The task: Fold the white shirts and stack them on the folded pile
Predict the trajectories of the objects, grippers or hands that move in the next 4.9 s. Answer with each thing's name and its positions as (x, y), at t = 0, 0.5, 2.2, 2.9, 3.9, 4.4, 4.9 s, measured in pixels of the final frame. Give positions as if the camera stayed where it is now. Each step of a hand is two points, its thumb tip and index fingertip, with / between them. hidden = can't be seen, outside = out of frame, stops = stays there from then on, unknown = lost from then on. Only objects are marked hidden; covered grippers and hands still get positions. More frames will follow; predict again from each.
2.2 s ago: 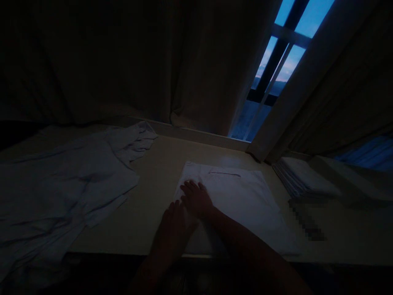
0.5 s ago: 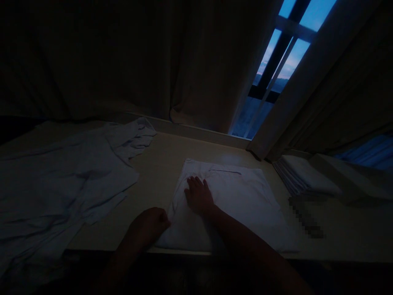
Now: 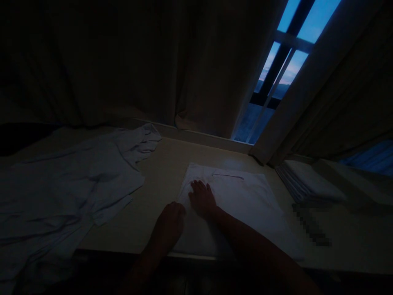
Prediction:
white shirt: (232, 211) (232, 211) (232, 211) (233, 218) (242, 224) (227, 200) (232, 206)
left hand: (180, 215)/(184, 213) (196, 219)/(188, 200) (178, 256)/(188, 231) (163, 260)/(183, 244) (175, 216)/(172, 220) unknown

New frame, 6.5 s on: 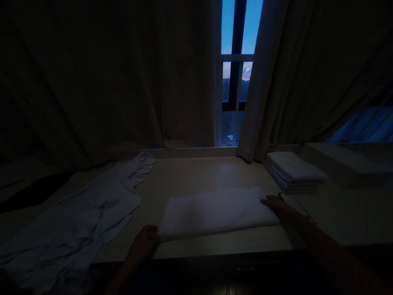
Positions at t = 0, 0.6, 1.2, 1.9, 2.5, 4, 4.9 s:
left hand: (159, 236)/(159, 230) (209, 217)/(207, 202) (207, 219)/(207, 203) (208, 217)/(206, 202) (181, 217)/(177, 207) (221, 208)/(220, 201) (221, 207)/(216, 196)
right hand: (261, 200)/(262, 203) (263, 195)/(261, 199) (214, 219)/(216, 203) (256, 209)/(260, 197) (255, 212)/(258, 200) (246, 202)/(246, 195) (266, 193)/(264, 195)

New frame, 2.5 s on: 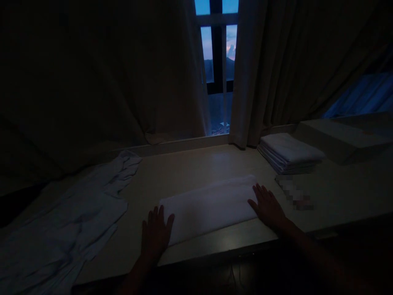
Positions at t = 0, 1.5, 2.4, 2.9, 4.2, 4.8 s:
white shirt: (208, 209) (208, 209) (215, 212) (213, 212) stops
left hand: (172, 220)/(166, 209) (215, 203)/(214, 195) (215, 202)/(209, 190) (215, 202)/(209, 191) (215, 201)/(208, 189) (223, 209)/(225, 194)
right hand: (251, 202)/(254, 188) (241, 193)/(241, 185) (262, 181)/(259, 182) (260, 186)/(257, 182) (223, 208)/(223, 191) (244, 188)/(248, 180)

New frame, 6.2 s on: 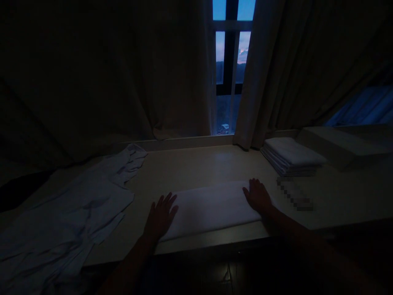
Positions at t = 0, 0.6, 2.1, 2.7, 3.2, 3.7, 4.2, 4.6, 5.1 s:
white shirt: (210, 209) (210, 209) (210, 209) (210, 209) (210, 209) (210, 209) (210, 209) (210, 209) (214, 202)
left hand: (176, 209)/(176, 197) (176, 209)/(176, 196) (176, 209)/(176, 196) (176, 208)/(176, 196) (176, 208)/(176, 196) (231, 228)/(230, 207) (205, 222)/(200, 205) (203, 222)/(198, 207) (168, 226)/(164, 222)
right hand: (246, 190)/(252, 181) (181, 228)/(184, 208) (207, 213)/(207, 197) (250, 193)/(249, 183) stops

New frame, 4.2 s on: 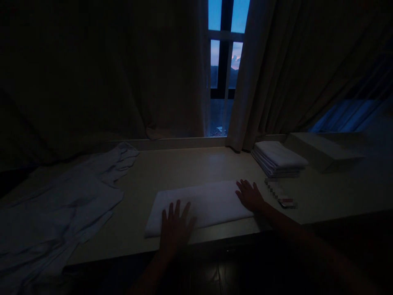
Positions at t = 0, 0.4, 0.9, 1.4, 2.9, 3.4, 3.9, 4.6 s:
white shirt: (204, 206) (204, 206) (200, 201) (199, 201) (196, 204) stops
left hand: (194, 219)/(190, 203) (192, 220)/(188, 205) (157, 224)/(153, 221) (155, 221)/(150, 220) (175, 211)/(168, 201) unknown

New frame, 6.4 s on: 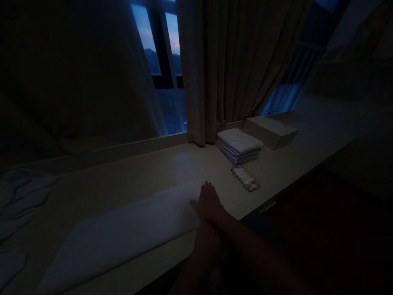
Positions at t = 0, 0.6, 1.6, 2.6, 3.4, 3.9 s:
left hand: (225, 224)/(224, 204) (235, 224)/(233, 205) unknown
right hand: (191, 202)/(204, 186) (192, 193)/(203, 180) (191, 197)/(192, 185) (211, 185)/(210, 178) (200, 192)/(198, 184) (198, 197)/(199, 184)

